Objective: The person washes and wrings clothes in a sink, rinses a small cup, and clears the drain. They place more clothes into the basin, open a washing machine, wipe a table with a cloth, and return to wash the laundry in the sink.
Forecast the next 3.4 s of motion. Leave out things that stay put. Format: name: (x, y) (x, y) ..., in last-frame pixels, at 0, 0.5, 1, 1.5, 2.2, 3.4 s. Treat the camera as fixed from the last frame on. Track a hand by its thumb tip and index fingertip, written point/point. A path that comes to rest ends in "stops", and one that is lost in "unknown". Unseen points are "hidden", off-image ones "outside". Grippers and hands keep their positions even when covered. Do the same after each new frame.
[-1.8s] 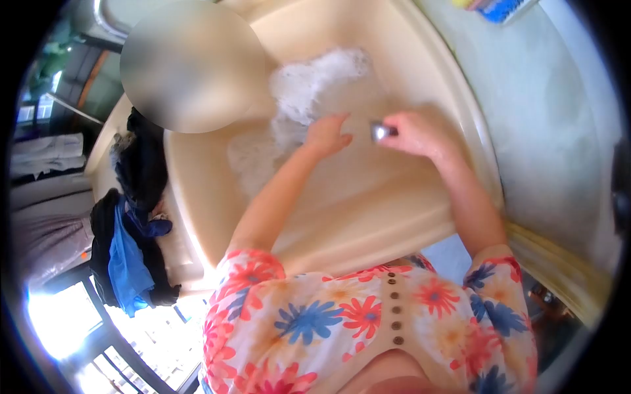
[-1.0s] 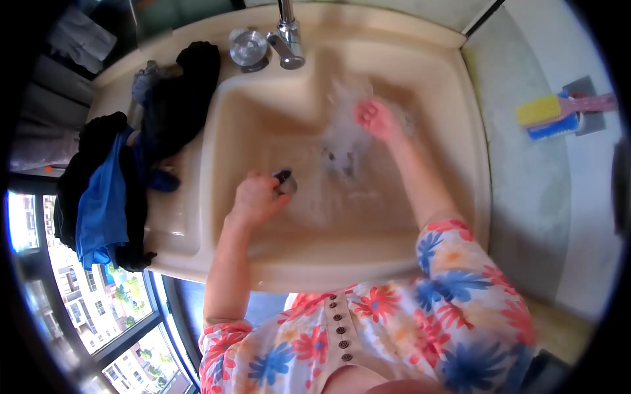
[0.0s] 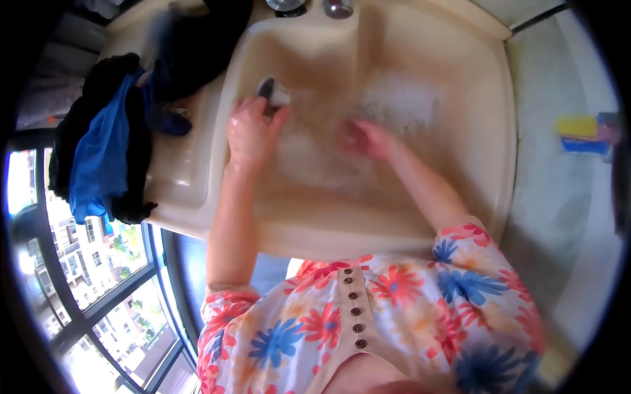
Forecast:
right hand: (354, 120)/(344, 127) (346, 164)/(340, 173) (373, 127)/(371, 114) (390, 122)/(390, 120) (406, 180)/(407, 185) (403, 147)/(401, 150)

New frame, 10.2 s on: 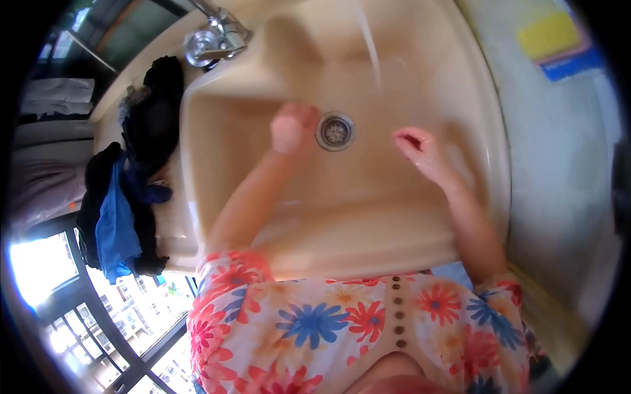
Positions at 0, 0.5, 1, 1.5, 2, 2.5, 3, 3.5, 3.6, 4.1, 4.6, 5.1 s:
round metal drain stopper: (202, 47) (202, 47) (208, 47) (282, 131) (336, 132) (335, 134) (334, 135) (334, 127) stops
large black garment: (155, 113) (155, 113) (155, 113) (155, 113) (155, 113) (155, 113) (155, 113) (155, 113) (173, 95) (147, 121) (293, 123) (276, 122)
blue and black garment: (116, 225) (116, 225) (116, 225) (116, 225) (116, 225) (116, 225) (116, 225) (116, 225) (116, 225) (116, 225) (116, 225) (130, 202)
left hand: (310, 118)/(307, 110) (213, 52)/(216, 55) (203, 42)/(195, 43) (280, 121)/(285, 125) (336, 134)/(332, 126) (335, 137)/(331, 129) (336, 139)/(334, 130) (208, 97)/(191, 78) (177, 110)/(159, 97) (101, 144)/(95, 123) (208, 134)/(214, 103) (119, 204)/(85, 187)
right hand: (398, 143)/(395, 141) (404, 140)/(402, 138) (412, 136)/(409, 135) (403, 138)/(401, 137) (402, 140)/(399, 138) (398, 145)/(395, 142) (397, 145)/(393, 143) (405, 121)/(404, 123) (411, 122)/(410, 124) (413, 123)/(413, 126) (342, 143)/(334, 108) (373, 162)/(369, 156)

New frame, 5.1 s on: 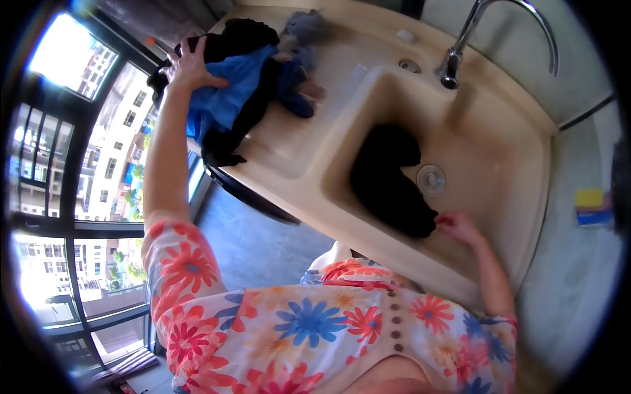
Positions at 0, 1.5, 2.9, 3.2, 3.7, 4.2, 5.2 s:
blue and black garment: (229, 91) (375, 156) (395, 196) (403, 196) (419, 193) (419, 193) (409, 181)
navy and light blue small garments: (295, 84) (295, 84) (335, 98) (359, 110) (504, 209) (485, 242) (430, 238)
left hand: (218, 81)/(202, 35) (361, 158)/(378, 143) (328, 89)/(329, 66) (346, 89)/(352, 84) (498, 204)/(505, 194) (470, 232)/(477, 227) (426, 201)/(439, 197)
right hand: (439, 227)/(437, 221) (436, 76)/(438, 60) (420, 225)/(424, 203) (450, 208)/(446, 202) (513, 189)/(495, 183) (488, 223)/(481, 222) (456, 219)/(459, 213)

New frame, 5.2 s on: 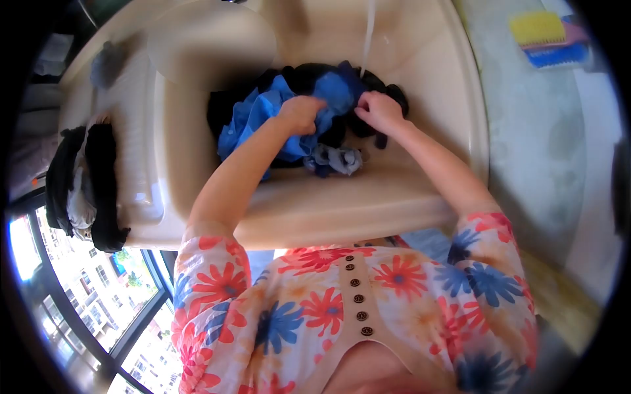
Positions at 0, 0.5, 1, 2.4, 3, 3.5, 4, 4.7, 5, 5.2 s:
blue and black garment: (276, 118) (276, 128) (289, 136) stops
long wrung black garment: (103, 184) (103, 184) (103, 184) (102, 161) (230, 4) (300, 71) (298, 102) hidden hidden hidden
dark gray and white garment: (69, 179) (69, 179) (69, 179) (69, 179) (69, 179) (69, 179) (70, 181) (296, 98) (271, 131) (224, 160)
bundle of gray, white and peach clothes: hidden hidden hidden hidden (97, 214) (97, 214) (97, 214) (97, 214) (85, 193) (84, 193)
left hand: (310, 124)/(325, 109) (309, 148)/(325, 126) (291, 118)/(294, 79) (102, 174)/(86, 148) (228, 80)/(216, 21) (195, 84)/(197, 39) (64, 196)/(53, 196) (101, 181)/(70, 165) (71, 205)/(53, 215) (65, 207)/(63, 207)

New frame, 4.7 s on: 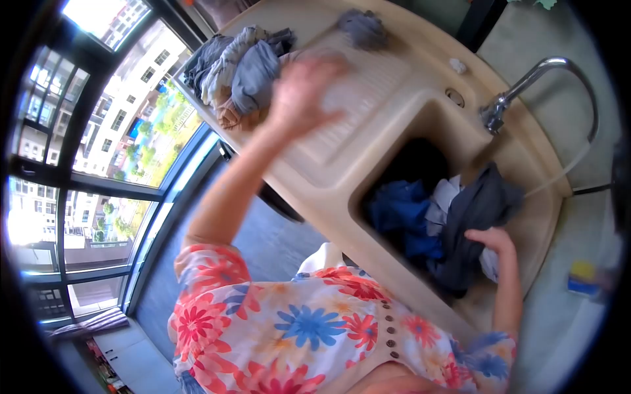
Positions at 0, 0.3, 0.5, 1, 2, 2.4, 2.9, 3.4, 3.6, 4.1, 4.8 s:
dark gray and white garment: (471, 222) (443, 223) (428, 219) (428, 219) (428, 219) (428, 219) (428, 219) (428, 219) (428, 219) (428, 219) hidden
bundle of gray, white and peach clothes: (242, 74) (245, 76) (243, 74) (250, 93) (440, 201) (459, 230) (463, 211) stops
round black washing machine door: (276, 202) (276, 202) (276, 202) (276, 202) (276, 202) (276, 202) (276, 202) (246, 169) (242, 174) (211, 190) (192, 181)
left hand: (339, 116)/(333, 68) (230, 67)/(198, 46) (226, 60)/(213, 55) (207, 56)/(193, 49) (393, 168)/(394, 157) (460, 233)/(477, 199) (338, 192)/(343, 177) (263, 181)/(245, 176) (253, 198)/(240, 187) (189, 219)/(179, 208) (218, 255)/(215, 250)
right hand: (469, 231)/(469, 220) (466, 220)/(475, 192) (429, 153)/(425, 143) (307, 82)/(309, 98) (499, 198)/(480, 183) (475, 245)/(470, 253) (480, 255)/(484, 256) (414, 229)/(416, 227) (410, 243)/(409, 244) (413, 241)/(412, 241) (414, 241)/(408, 246)

